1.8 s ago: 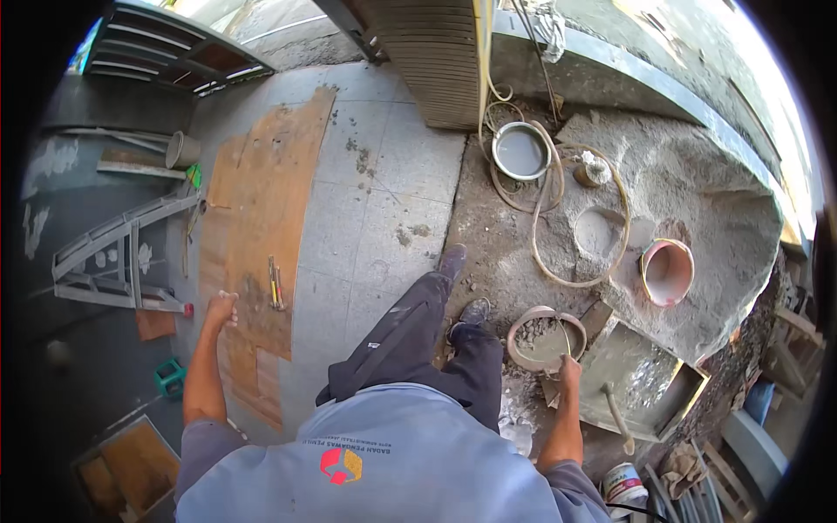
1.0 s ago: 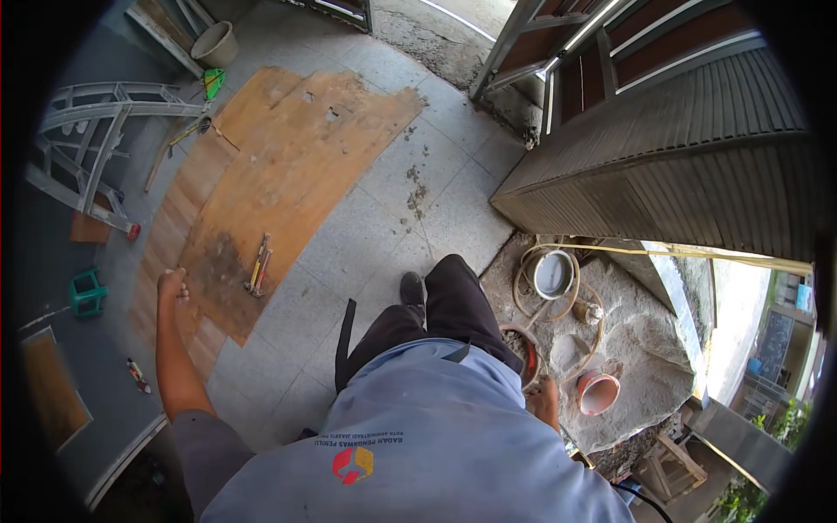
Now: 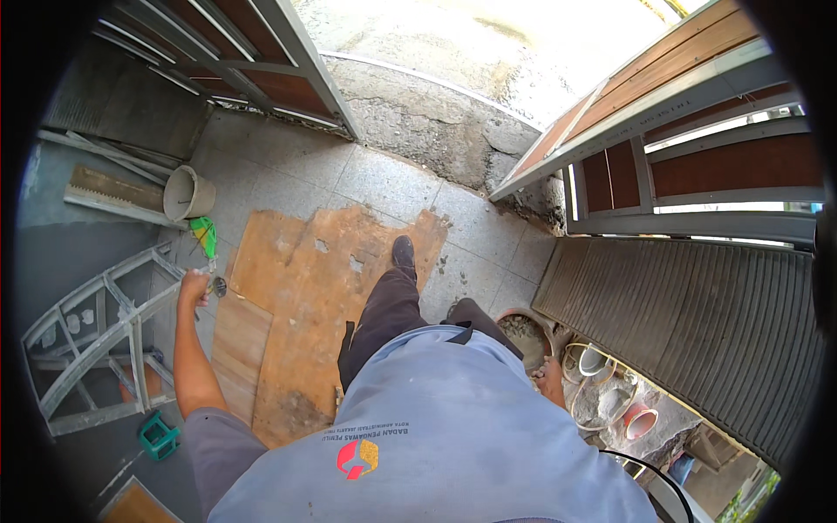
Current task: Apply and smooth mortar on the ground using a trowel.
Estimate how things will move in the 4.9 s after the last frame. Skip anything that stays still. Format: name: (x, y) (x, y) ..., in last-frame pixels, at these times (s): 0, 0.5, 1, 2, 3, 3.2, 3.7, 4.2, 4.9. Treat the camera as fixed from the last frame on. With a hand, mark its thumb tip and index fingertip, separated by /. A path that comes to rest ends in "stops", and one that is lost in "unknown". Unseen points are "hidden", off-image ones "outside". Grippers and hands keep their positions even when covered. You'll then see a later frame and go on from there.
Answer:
red bucket with yellow handle: (526, 341) (501, 292) (485, 257) (505, 83) (560, 37) (566, 40) (598, 44) (629, 48) (664, 69)
left hand: (208, 274)/(206, 282) (362, 51)/(354, 56) (344, 10)/(338, 14) outside outside outside outside outside (682, 23)/(680, 21)
right hand: (547, 356)/(546, 357) (514, 313)/(516, 320) (475, 287)/(472, 291) (519, 97)/(517, 96) (571, 47)/(570, 44) (581, 52)/(581, 50) (604, 50)/(602, 50) (632, 53)/(633, 51) (666, 72)/(666, 70)

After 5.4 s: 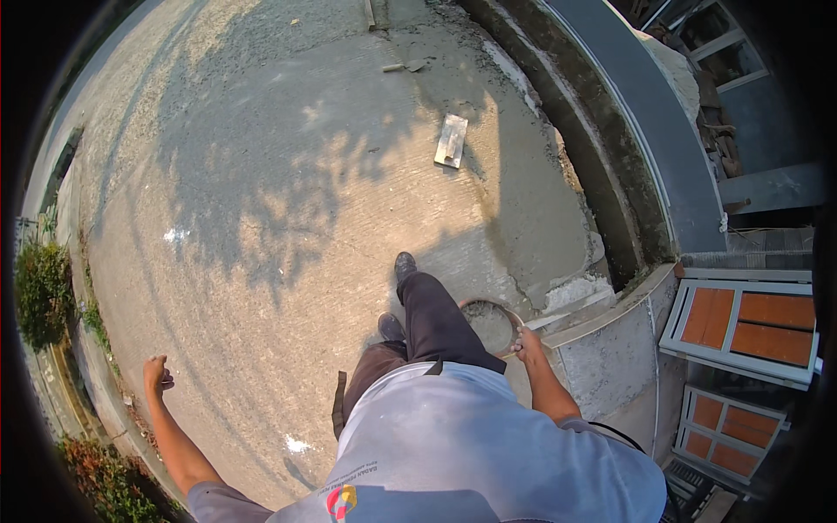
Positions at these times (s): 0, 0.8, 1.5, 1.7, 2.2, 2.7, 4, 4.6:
red bucket with yellow handle: (489, 327) (442, 167) (393, 30) (388, 14) (387, 15) (388, 20) (406, 13) (413, 2)
left hand: (163, 355)/(164, 360) (157, 144)/(156, 152) (319, 2)/(316, 8) (343, 12)/(340, 17) (366, 28)/(359, 35) (367, 34)/(367, 37) (388, 18)/(387, 21) (393, 6)/(392, 9)
right hand: (520, 326)/(519, 329) (476, 166)/(474, 168) (410, 29)/(409, 34) (396, 12)/(399, 19) (385, 2)/(387, 7) (387, 4)/(388, 9) (406, 4)/(406, 9) outside

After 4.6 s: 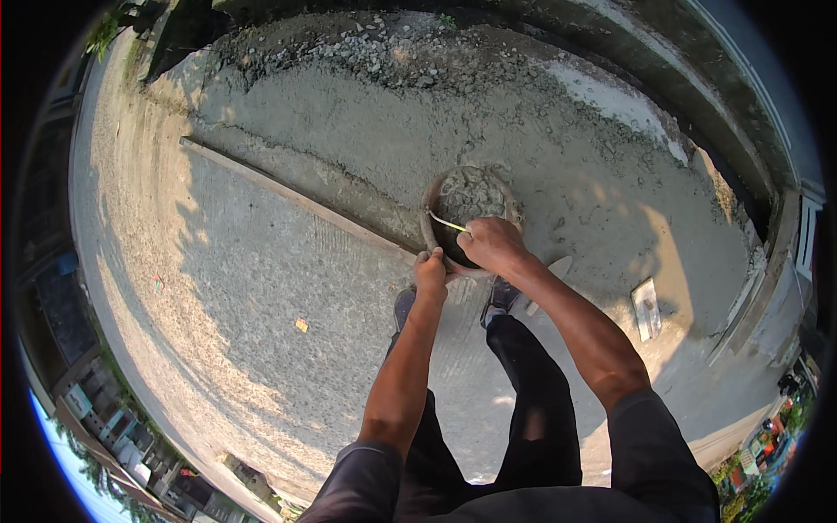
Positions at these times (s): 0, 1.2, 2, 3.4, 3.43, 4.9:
red bucket with yellow handle: (472, 217) (406, 162) (426, 113) (478, 76) (483, 80) (426, 102)
left hand: (440, 249)/(442, 251) (376, 180)/(389, 185) (386, 140)/(385, 142) (447, 41)/(437, 13) (453, 50)/(443, 21) (360, 68)/(367, 65)
right hand: (466, 236)/(476, 239) (421, 151)/(427, 141) (449, 73)/(456, 73) (537, 93)/(538, 88) (536, 101)/(537, 96) (491, 106)/(490, 104)

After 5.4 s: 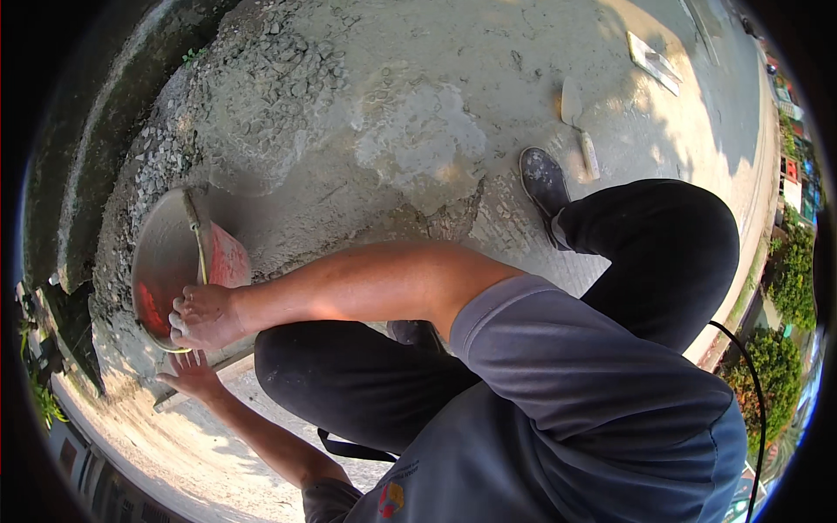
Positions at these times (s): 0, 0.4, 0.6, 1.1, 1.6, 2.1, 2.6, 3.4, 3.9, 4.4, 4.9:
red bucket with yellow handle: (190, 268) (179, 255) (193, 268) (194, 270) (206, 281) (206, 284) (209, 287) (207, 285) (206, 294) (209, 284) (209, 279)
pointed trowel with wooden handle: (577, 124) (577, 124) (577, 124) (597, 141) (562, 158) (553, 115) (552, 112) (528, 209) (544, 177) (581, 156) (516, 201)
left hand: (155, 361)/(169, 332) (179, 330)/(177, 317) (177, 332)/(176, 321) (184, 333)/(177, 318) (208, 339)/(203, 327) (212, 342)/(206, 328) (213, 342)/(206, 330) (213, 339)/(212, 328) (213, 353)/(214, 342) (212, 340)/(214, 330) (217, 338)/(217, 330)
right hand: (186, 314)/(184, 306) (233, 339)/(222, 295) (477, 97)/(489, 83) (587, 155)/(592, 157) (540, 161)/(534, 133) (514, 111)/(504, 94) (510, 108)/(503, 91) (504, 192)/(492, 171) (512, 183)/(504, 162) (545, 150)/(535, 150) (481, 201)/(476, 187)

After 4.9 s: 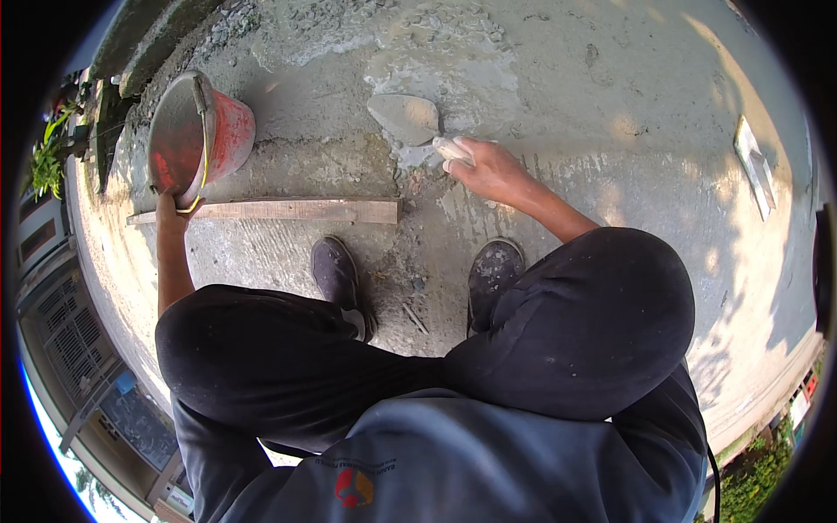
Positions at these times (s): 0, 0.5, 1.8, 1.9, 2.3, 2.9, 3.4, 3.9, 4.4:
pointed trowel with wooden handle: (421, 129) (495, 65) (409, 105) (399, 104) (479, 58) (552, 74) (502, 89) (444, 37) (478, 46)
right hand: (449, 160)/(457, 148) (529, 106)/(531, 91) (449, 126)/(456, 126) (435, 124)/(444, 131) (491, 79)/(490, 88) (557, 83)/(550, 96) (514, 116)/(515, 120) (454, 63)/(455, 73) (498, 84)/(505, 80)

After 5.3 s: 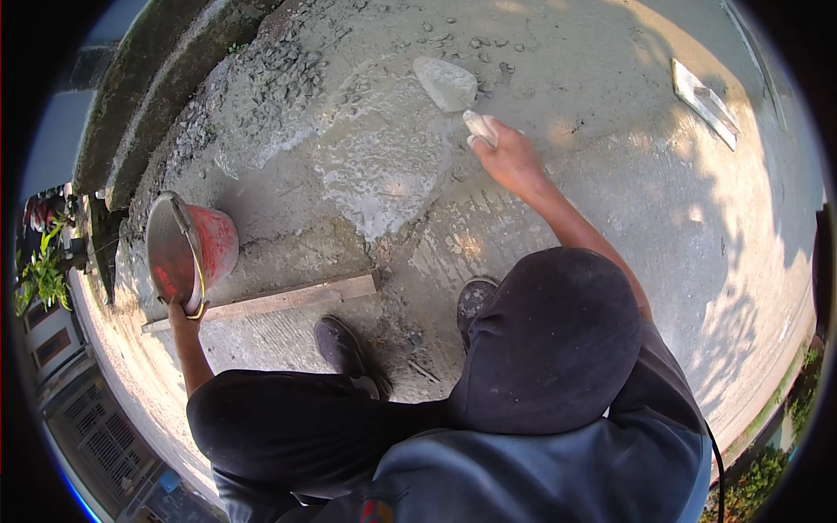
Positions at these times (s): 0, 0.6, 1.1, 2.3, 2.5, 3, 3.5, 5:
red bucket with yellow handle: (190, 251) (189, 251) (191, 247) (175, 261) (204, 241) (194, 244) (197, 245) (189, 247)
pointed trowel with wooden handle: (458, 98) (461, 120) (537, 73) (466, 58) (421, 71) (381, 121) (403, 206) (374, 82)
left hand: (180, 289)/(186, 283) (177, 292)/(185, 288) (178, 290)/(185, 285) (173, 316)/(168, 306) (189, 282)/(193, 274) (182, 290)/(187, 283) (185, 287)/(192, 280) (177, 293)/(181, 284)
right hand: (485, 136)/(496, 119) (491, 161)/(500, 140) (544, 108)/(553, 100) (465, 83)/(470, 89) (444, 99)/(453, 88) (417, 121)/(425, 114) (433, 199)/(440, 191) (414, 92)/(424, 80)

